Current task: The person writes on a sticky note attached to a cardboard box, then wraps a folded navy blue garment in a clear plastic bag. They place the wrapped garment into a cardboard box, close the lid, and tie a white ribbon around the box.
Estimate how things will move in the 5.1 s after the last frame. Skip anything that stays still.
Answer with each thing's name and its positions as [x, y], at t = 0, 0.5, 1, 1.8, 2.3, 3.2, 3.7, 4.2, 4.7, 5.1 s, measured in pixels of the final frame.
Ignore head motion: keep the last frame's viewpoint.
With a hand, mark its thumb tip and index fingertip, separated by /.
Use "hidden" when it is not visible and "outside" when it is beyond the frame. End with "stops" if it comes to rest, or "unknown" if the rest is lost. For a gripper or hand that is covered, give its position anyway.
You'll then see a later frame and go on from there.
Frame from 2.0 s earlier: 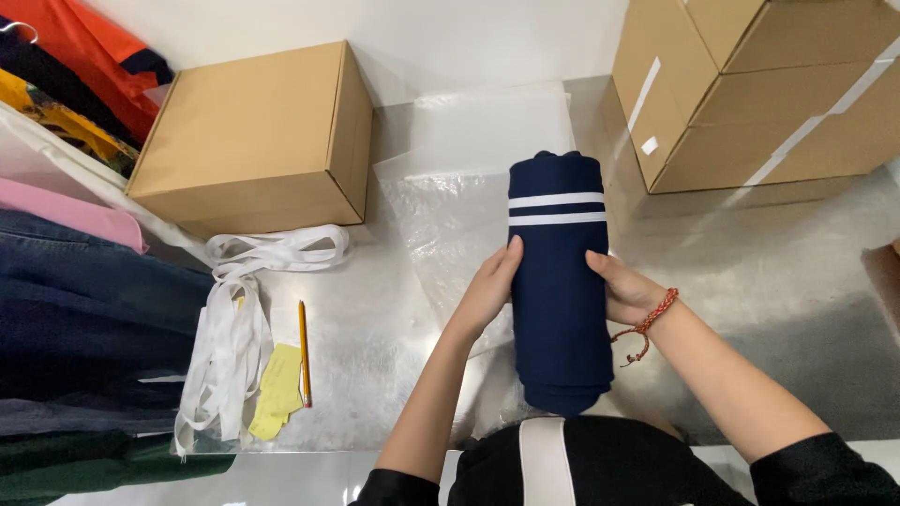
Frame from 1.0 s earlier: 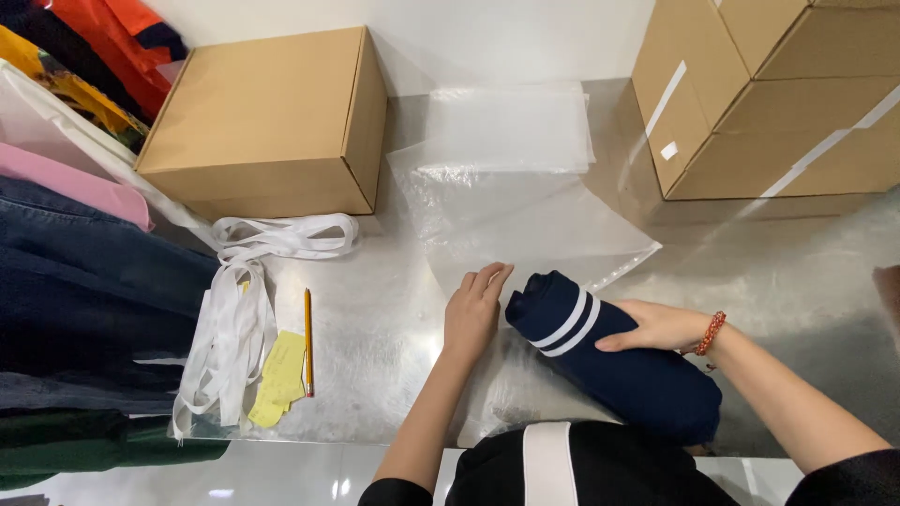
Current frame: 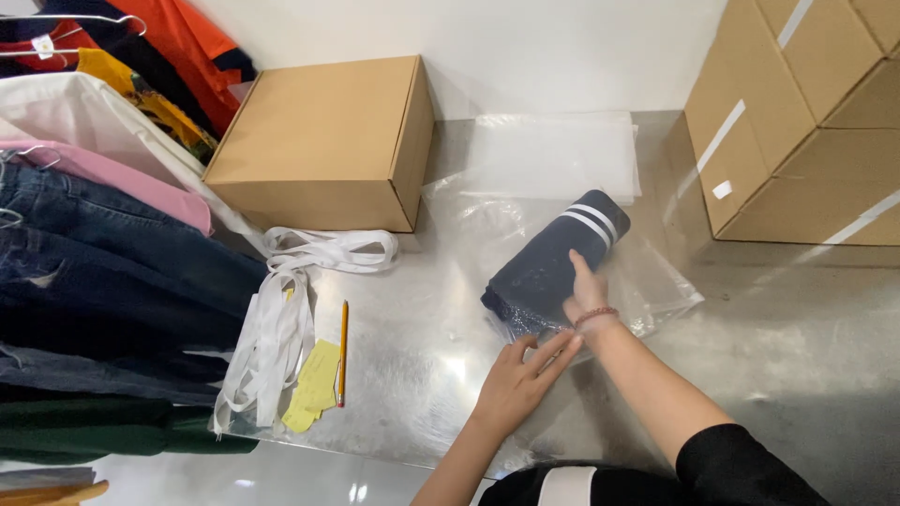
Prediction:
folded navy garment with white stripes: [555, 263] [538, 257] [516, 211] [539, 162] [537, 145] [537, 188] stops
clear plastic bag: [562, 260] [561, 270] [548, 243] [567, 224] [570, 221] [562, 249] [558, 268] stops
left hand: [541, 366]/[576, 337] [520, 333]/[475, 317] [509, 326]/[458, 294] [500, 328]/[468, 275] [510, 338]/[469, 281] [485, 326]/[468, 304] [490, 296]/[461, 261] [530, 279]/[522, 251] [519, 284]/[506, 259] [540, 292]/[524, 270]
right hand: [576, 255]/[571, 257] [543, 245]/[560, 265] [528, 204]/[555, 221] [558, 182]/[556, 187] [556, 173]/[559, 184] [568, 424]/[543, 382] [588, 251]/[602, 206] [591, 266]/[593, 241] [577, 274]/[578, 248] [573, 297]/[575, 270]

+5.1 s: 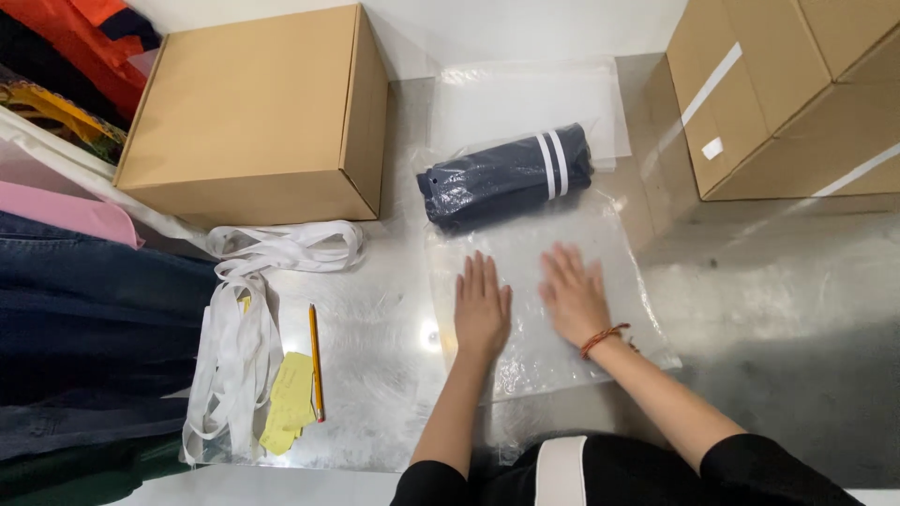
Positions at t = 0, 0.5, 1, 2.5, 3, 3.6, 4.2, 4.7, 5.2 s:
folded navy garment with white stripes: [505, 179] [505, 179] [505, 179] [505, 179] [491, 157] [501, 207] [508, 241] [507, 251] [519, 262]
clear plastic bag: [532, 261] [532, 261] [522, 265] [521, 255] [502, 178] [513, 229] [519, 271] [523, 278] [531, 287]
left hand: [507, 284]/[489, 259] [536, 323]/[518, 294] [658, 348]/[656, 338] [422, 262]/[421, 267] [385, 165]/[394, 170] [395, 269]/[399, 260] [425, 312]/[409, 320] [426, 255]/[424, 272] [443, 266]/[437, 278]
right hand: [543, 286]/[545, 255] [655, 310]/[657, 281] [666, 336]/[675, 341] [604, 220]/[613, 221] [624, 126]/[615, 134] [646, 241]/[648, 248] [638, 282]/[643, 285] [584, 213]/[588, 227] [603, 220]/[600, 234]

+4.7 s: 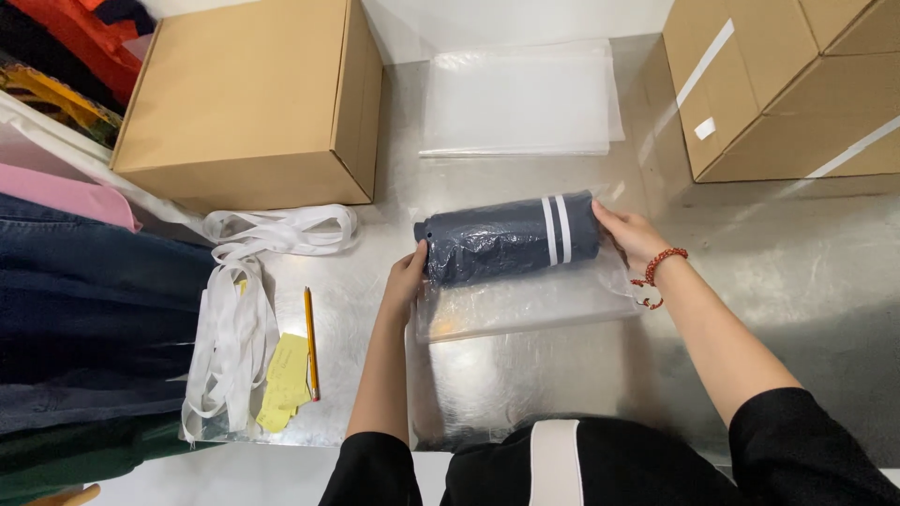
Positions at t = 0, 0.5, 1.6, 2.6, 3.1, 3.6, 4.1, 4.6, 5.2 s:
folded navy garment with white stripes: [509, 238] [520, 249] [524, 260] [511, 243] [506, 247] [510, 243] [531, 238] stops
clear plastic bag: [523, 264] [531, 274] [533, 269] [517, 256] [514, 262] [519, 257] [537, 252] [537, 233] [533, 246]
left hand: [427, 241]/[427, 258] [445, 251]/[439, 264] [427, 215]/[433, 225] [522, 247]/[502, 212] [488, 240]/[485, 218] [497, 262]/[469, 224] [509, 299]/[471, 246] [446, 291]/[426, 279] [438, 309]/[422, 297]
right hand: [587, 200]/[591, 215] [604, 206]/[603, 221] [602, 188]/[605, 195] [522, 237]/[531, 210] [516, 242]/[527, 215] [518, 238]/[532, 209] [585, 292]/[610, 225] [619, 239]/[645, 227] [616, 193]/[625, 187]

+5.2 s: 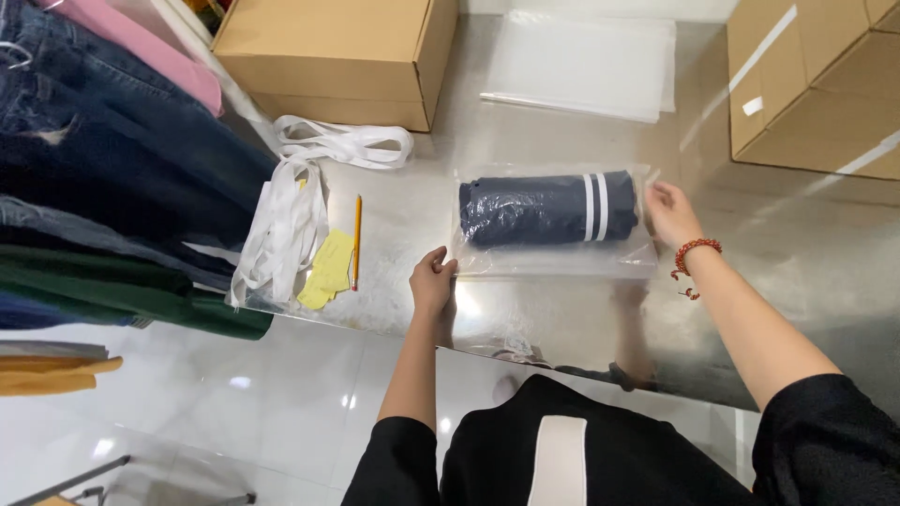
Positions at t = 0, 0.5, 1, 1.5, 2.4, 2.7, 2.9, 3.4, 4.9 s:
folded navy garment with white stripes: [548, 209] [491, 225] [470, 230] stops
clear plastic bag: [554, 222] [497, 240] [478, 250] stops
brown cardboard box with hinged lid: [335, 25] [335, 25] [335, 25] [318, 25] [454, 40] [550, 81] [570, 109] [581, 109] [542, 116]
left hand: [456, 264]/[443, 252] [401, 262]/[386, 247] [350, 169]/[356, 159] [356, 157]/[367, 149] [413, 145]/[419, 151] [500, 165]/[502, 181] [517, 188]/[515, 197] [565, 117]/[554, 125] [385, 211]/[361, 215]
right hand: [642, 188]/[652, 186] [546, 200]/[570, 182] [449, 107]/[458, 113] [404, 70]/[419, 103] [569, 120]/[561, 127] [667, 154]/[647, 168] [681, 167]/[664, 180] [698, 152]/[673, 177] [570, 222]/[575, 226]

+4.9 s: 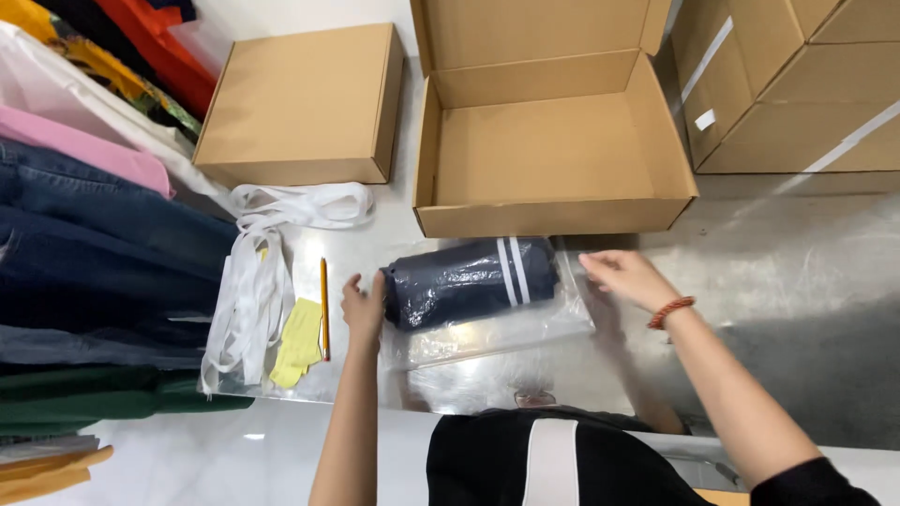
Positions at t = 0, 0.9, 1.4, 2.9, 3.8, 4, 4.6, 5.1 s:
folded navy garment with white stripes: [470, 282] [428, 347] [432, 251] [538, 172] [547, 163] [547, 163] hidden hidden
clear plastic bag: [481, 299] [438, 361] [445, 258] [543, 185] [549, 178] [549, 178] hidden hidden
brown cardboard box with hinged lid: [546, 143] [546, 143] [546, 143] [549, 170] [552, 151] [556, 164] stops
left hand: [384, 272]/[359, 278] [361, 332]/[356, 337] [349, 254]/[348, 256] [469, 184]/[452, 173] [385, 135]/[397, 126] [382, 145]/[393, 138] [451, 221]/[426, 205] [444, 218]/[435, 207]
right hand: [585, 260]/[589, 261] [514, 327]/[521, 334] [559, 229]/[553, 224] [666, 36]/[664, 23] [706, 102]/[701, 99] [706, 176]/[724, 157] [684, 251]/[665, 225] [664, 249]/[674, 199]

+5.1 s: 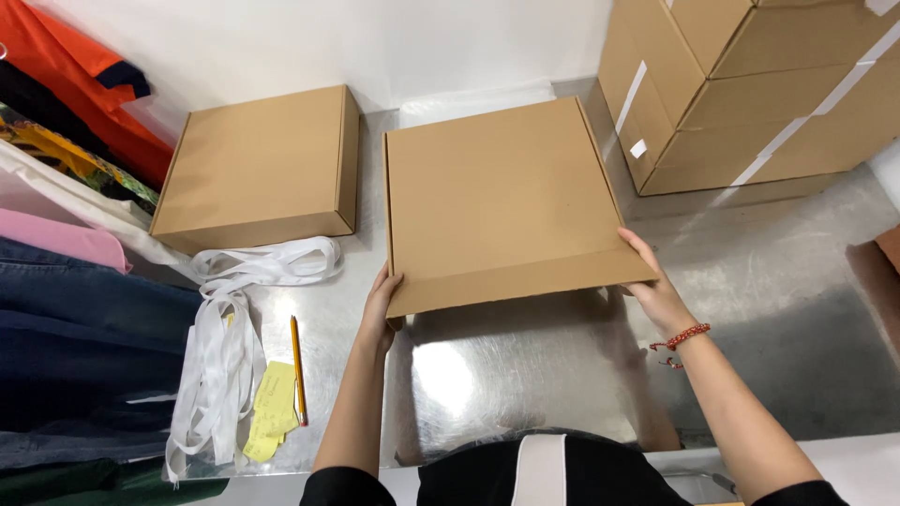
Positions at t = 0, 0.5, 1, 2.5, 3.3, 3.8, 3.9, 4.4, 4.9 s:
brown cardboard box with hinged lid: [502, 204] [518, 141] [507, 100] [510, 165] [504, 241] [487, 322] [475, 331] [429, 368] [429, 368]
left hand: [398, 273]/[390, 260] [349, 183]/[374, 162] [338, 130]/[342, 103] [375, 231]/[399, 219] [370, 293]/[406, 293] [371, 369]/[395, 361] [363, 371]/[389, 362] [368, 387]/[384, 380] [274, 403]/[270, 397]
right hand: [621, 279]/[623, 228] [694, 155]/[681, 122] [693, 72]/[665, 52] [680, 159]/[633, 182] [658, 274]/[640, 264] [641, 331]/[625, 309] [637, 326]/[629, 320] [530, 285]/[532, 250] [388, 364]/[386, 323]

